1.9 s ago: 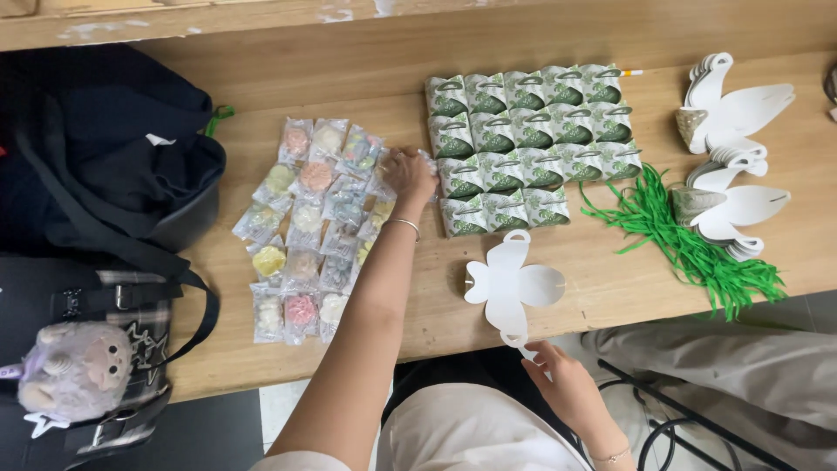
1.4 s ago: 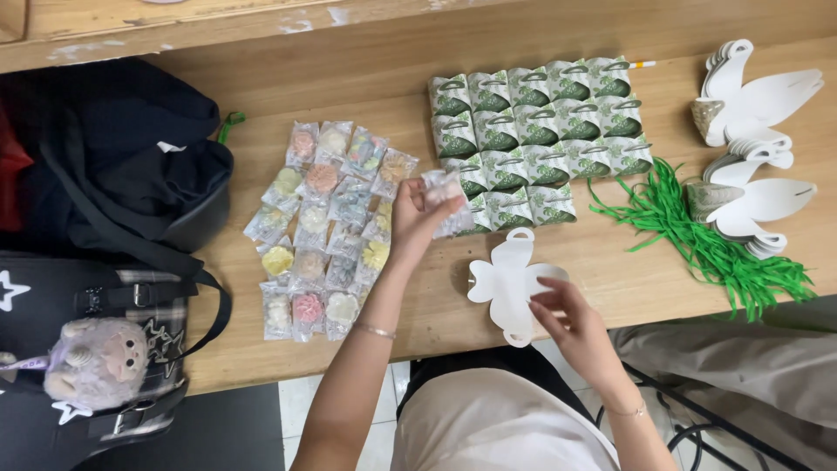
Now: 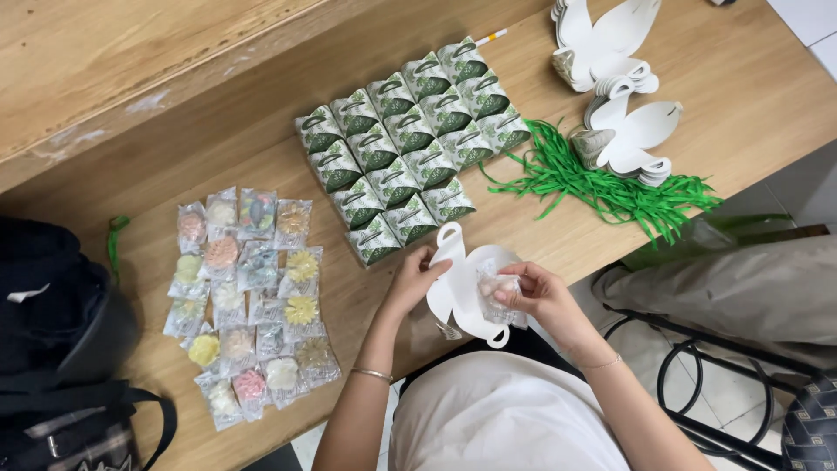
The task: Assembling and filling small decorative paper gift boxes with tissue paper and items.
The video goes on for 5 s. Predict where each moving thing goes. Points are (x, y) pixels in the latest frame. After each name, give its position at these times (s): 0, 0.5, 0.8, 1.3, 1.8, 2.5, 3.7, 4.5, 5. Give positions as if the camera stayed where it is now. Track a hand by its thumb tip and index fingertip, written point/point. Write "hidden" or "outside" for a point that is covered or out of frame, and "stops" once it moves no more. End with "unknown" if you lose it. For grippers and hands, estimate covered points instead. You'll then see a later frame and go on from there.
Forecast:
white and green leaf-print paper gift box: (467, 288) (498, 273) (499, 242) (470, 223) (472, 194) (510, 195) (507, 205) (503, 213) (498, 193)
pale pink flower in clear wrapper: (501, 297) (497, 250) (487, 231) (462, 214) hidden hidden hidden hidden hidden
left hand: (451, 266)/(444, 266) (498, 266)/(493, 241) (491, 238)/(480, 213) (458, 216)/(429, 198) (494, 229)/(449, 184) (501, 230)/(424, 168) (495, 208)/(501, 192) (493, 221)/(488, 213) (486, 215)/(480, 209)
right hand: (499, 295)/(497, 277) (497, 251)/(500, 220) (541, 215)/(550, 186) (513, 232)/(499, 227) (472, 260)/(494, 177) (535, 199)/(537, 182) (527, 213)/(524, 201) (513, 224)/(507, 211) (505, 223)/(498, 202)

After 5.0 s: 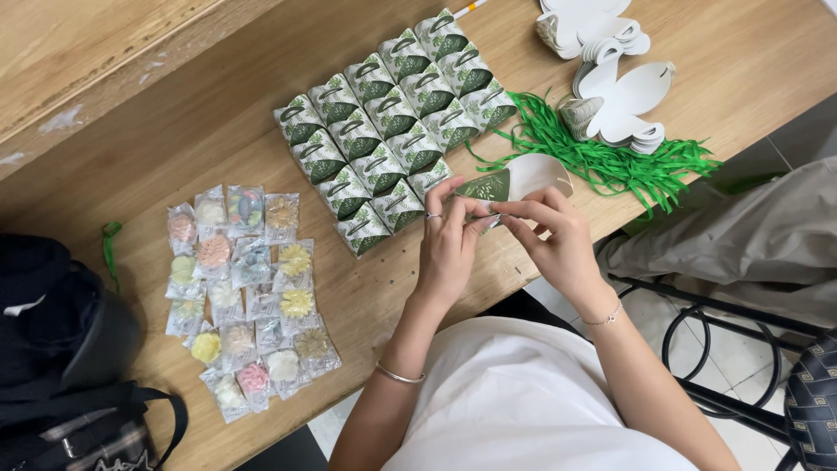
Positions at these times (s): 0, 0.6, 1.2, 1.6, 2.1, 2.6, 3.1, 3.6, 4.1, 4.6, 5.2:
white and green leaf-print paper gift box: (497, 194) (503, 207) (489, 212) (500, 222) (502, 245) (501, 248) (503, 256) (486, 178) (499, 173) stops
unfolded petal-shaped paper box blank: (613, 105) (613, 105) (613, 105) (613, 105) (613, 105) (613, 105) (613, 105) (613, 105) (613, 105) (639, 111) (671, 110)
left hand: (486, 217)/(479, 211) (474, 210)/(465, 207) (515, 237)/(477, 174) (503, 232)/(471, 176) (488, 241)/(492, 231) (487, 246)/(483, 245) (490, 262)/(472, 246) (446, 308)/(438, 298) (465, 295)/(461, 288) (508, 281)/(505, 273) (478, 295)/(475, 286)
right hand: (506, 224)/(497, 204) (585, 184)/(581, 141) (502, 226)/(500, 178) (500, 242)/(495, 213) (505, 243)/(509, 232) (512, 248)/(515, 238) (517, 255)/(517, 246) (499, 175)/(490, 171) (577, 141)/(586, 122) (604, 131)/(609, 138) (701, 98)/(706, 102)

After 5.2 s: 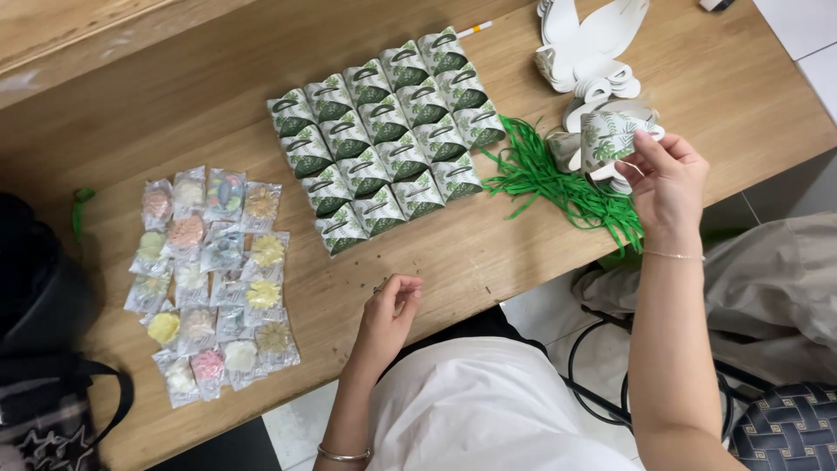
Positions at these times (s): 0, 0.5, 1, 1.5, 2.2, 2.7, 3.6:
unfolded petal-shaped paper box blank: (615, 139) (655, 107) (611, 134) (632, 133) (505, 214) (409, 265) (401, 263)
left hand: (417, 293)/(416, 284) (361, 316)/(362, 309) (403, 313)/(401, 305) (469, 294)/(464, 291) (440, 308)/(434, 298) (309, 334)/(299, 324) (300, 244)/(267, 232)
right hand: (644, 133)/(649, 137) (669, 98)/(678, 102) (571, 158)/(585, 160) (648, 122)/(642, 134) (456, 267)/(467, 261) (397, 324)/(400, 305) (417, 306)/(420, 301)

